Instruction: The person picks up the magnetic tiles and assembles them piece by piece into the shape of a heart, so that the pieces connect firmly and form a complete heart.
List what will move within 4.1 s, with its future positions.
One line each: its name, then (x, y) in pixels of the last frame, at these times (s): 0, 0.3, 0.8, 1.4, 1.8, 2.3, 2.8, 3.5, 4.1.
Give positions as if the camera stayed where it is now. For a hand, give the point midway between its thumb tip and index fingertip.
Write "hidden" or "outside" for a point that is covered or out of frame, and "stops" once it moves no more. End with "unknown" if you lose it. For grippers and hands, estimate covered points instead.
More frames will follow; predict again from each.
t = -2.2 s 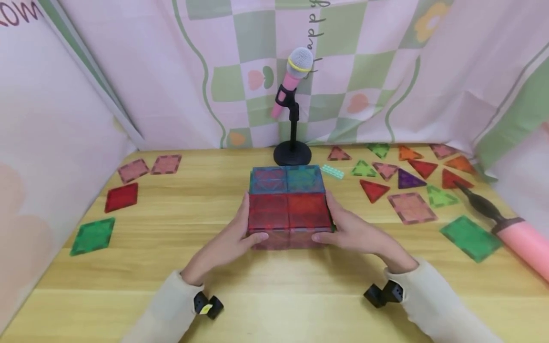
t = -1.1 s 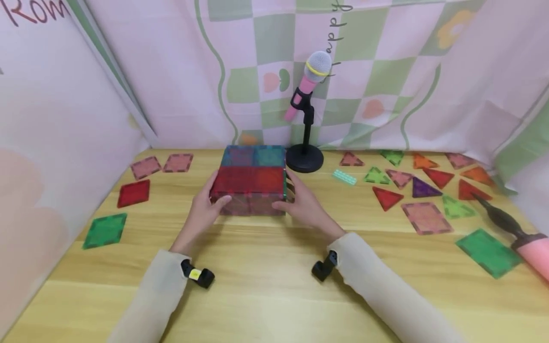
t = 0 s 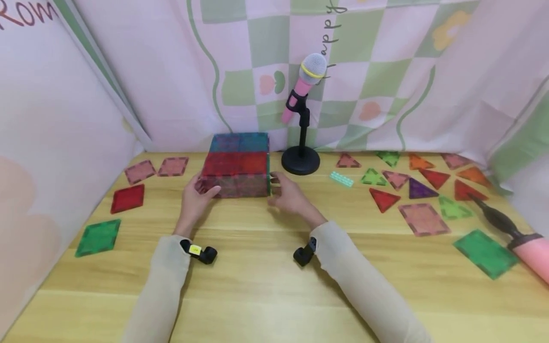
red triangle tile: (383, 199) (383, 199) (383, 199) (383, 199) (383, 199) (383, 200) (369, 207) (307, 211) (268, 214)
left hand: (223, 178) (223, 179) (224, 183) (220, 185) (219, 187) (230, 199) (259, 206) (287, 206) (279, 213)
right hand: (281, 187) (306, 196) (364, 198) (413, 199) (395, 198) (389, 202) (381, 202) (324, 207) (287, 214)

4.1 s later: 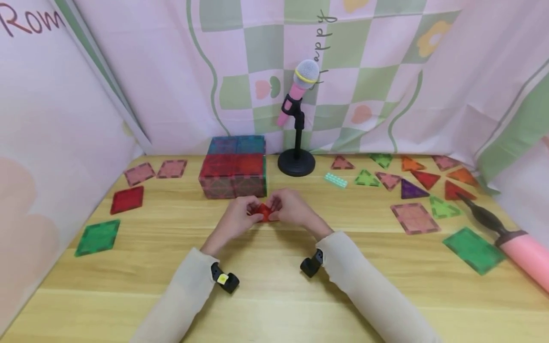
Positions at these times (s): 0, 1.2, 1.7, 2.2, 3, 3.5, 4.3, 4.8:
purple triangle tile: (412, 191) hidden (408, 186) (407, 184) (327, 191) (285, 202) (272, 205) (273, 206)
left hand: (275, 213) (264, 211) (264, 211) (264, 210) (265, 212) (267, 211) (273, 209) (275, 208)

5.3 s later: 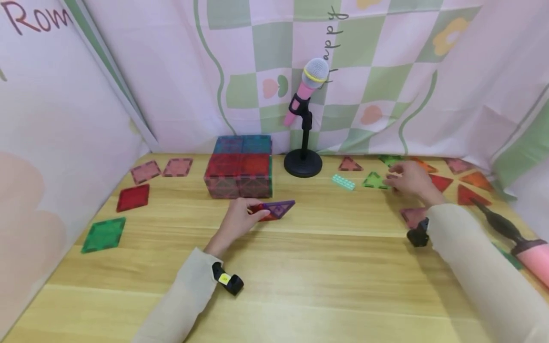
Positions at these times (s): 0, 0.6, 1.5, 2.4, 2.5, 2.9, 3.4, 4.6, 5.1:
red triangle tile: (263, 213) (263, 214) (264, 214) (262, 214) (262, 214) (262, 215) (262, 214) (241, 216) (189, 225)
purple triangle tile: (279, 209) (278, 208) (279, 208) (279, 208) (279, 209) (279, 210) (279, 210) (257, 212) (206, 218)
pink triangle tile: (395, 182) (396, 181) (398, 181) (320, 205) (312, 209) (295, 213) (296, 214) (275, 216) (225, 219)
left hand: (280, 210) (280, 210) (280, 211) (280, 210) (280, 210) (280, 210) (280, 211) (258, 211) (206, 220)
right hand: (398, 176) (408, 182) (413, 179) (338, 205) (330, 208) (313, 213) (311, 215) (440, 178) unknown

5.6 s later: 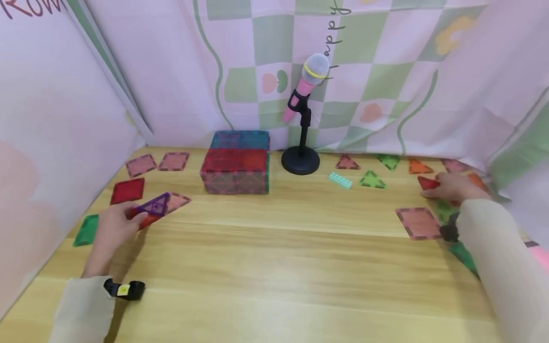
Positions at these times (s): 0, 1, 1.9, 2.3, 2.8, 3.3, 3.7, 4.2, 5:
pink triangle tile: (176, 201) (171, 189) stops
red triangle tile: hidden (389, 187) (301, 212) (296, 214) (297, 213) (298, 215) (297, 215) (286, 216) (276, 215)
left hand: (156, 212) (155, 204) (156, 205) (155, 204) (151, 194) (215, 191) (283, 206) (294, 221) (282, 219)

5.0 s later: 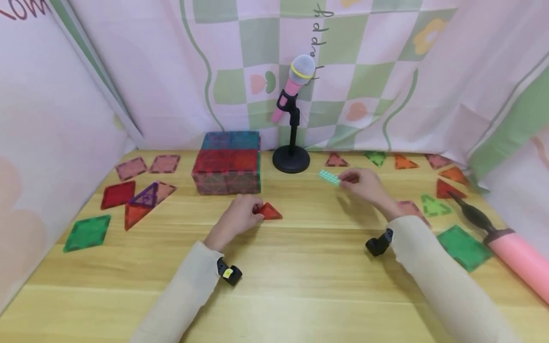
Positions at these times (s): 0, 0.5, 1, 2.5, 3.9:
light green triangle tile: (358, 176) (357, 176) (359, 178) (280, 207) (279, 207)
right hand: (350, 181) (369, 176) (369, 178) (291, 206) (344, 157)

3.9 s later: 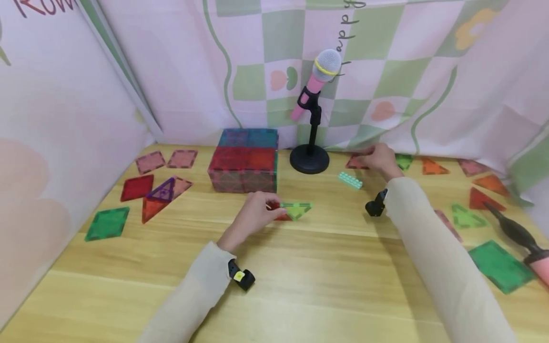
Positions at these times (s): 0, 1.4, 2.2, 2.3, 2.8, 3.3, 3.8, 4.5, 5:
red triangle tile: (278, 212) (279, 213) (280, 214) (279, 215) (281, 215) (280, 214) (280, 215) (231, 222) (174, 224)
light green triangle tile: (295, 210) (297, 209) (297, 210) (296, 210) (297, 211) (296, 210) (297, 211) (248, 214) (188, 207)
pink triangle tile: (356, 163) (364, 171) (314, 214) (313, 214) (315, 215) (315, 215) (316, 216) (266, 214) (205, 202)
light green triangle tile: (467, 217) (467, 217) (467, 217) (467, 217) (467, 217) (465, 215) (464, 213) (464, 208) (464, 204)
left hand: (297, 210) (299, 210) (299, 211) (299, 211) (299, 213) (299, 212) (300, 213) (248, 218) (189, 214)
right hand: (366, 159) (375, 170) (327, 214) (326, 215) (340, 209) (443, 201) (477, 214) (474, 211) (479, 201)

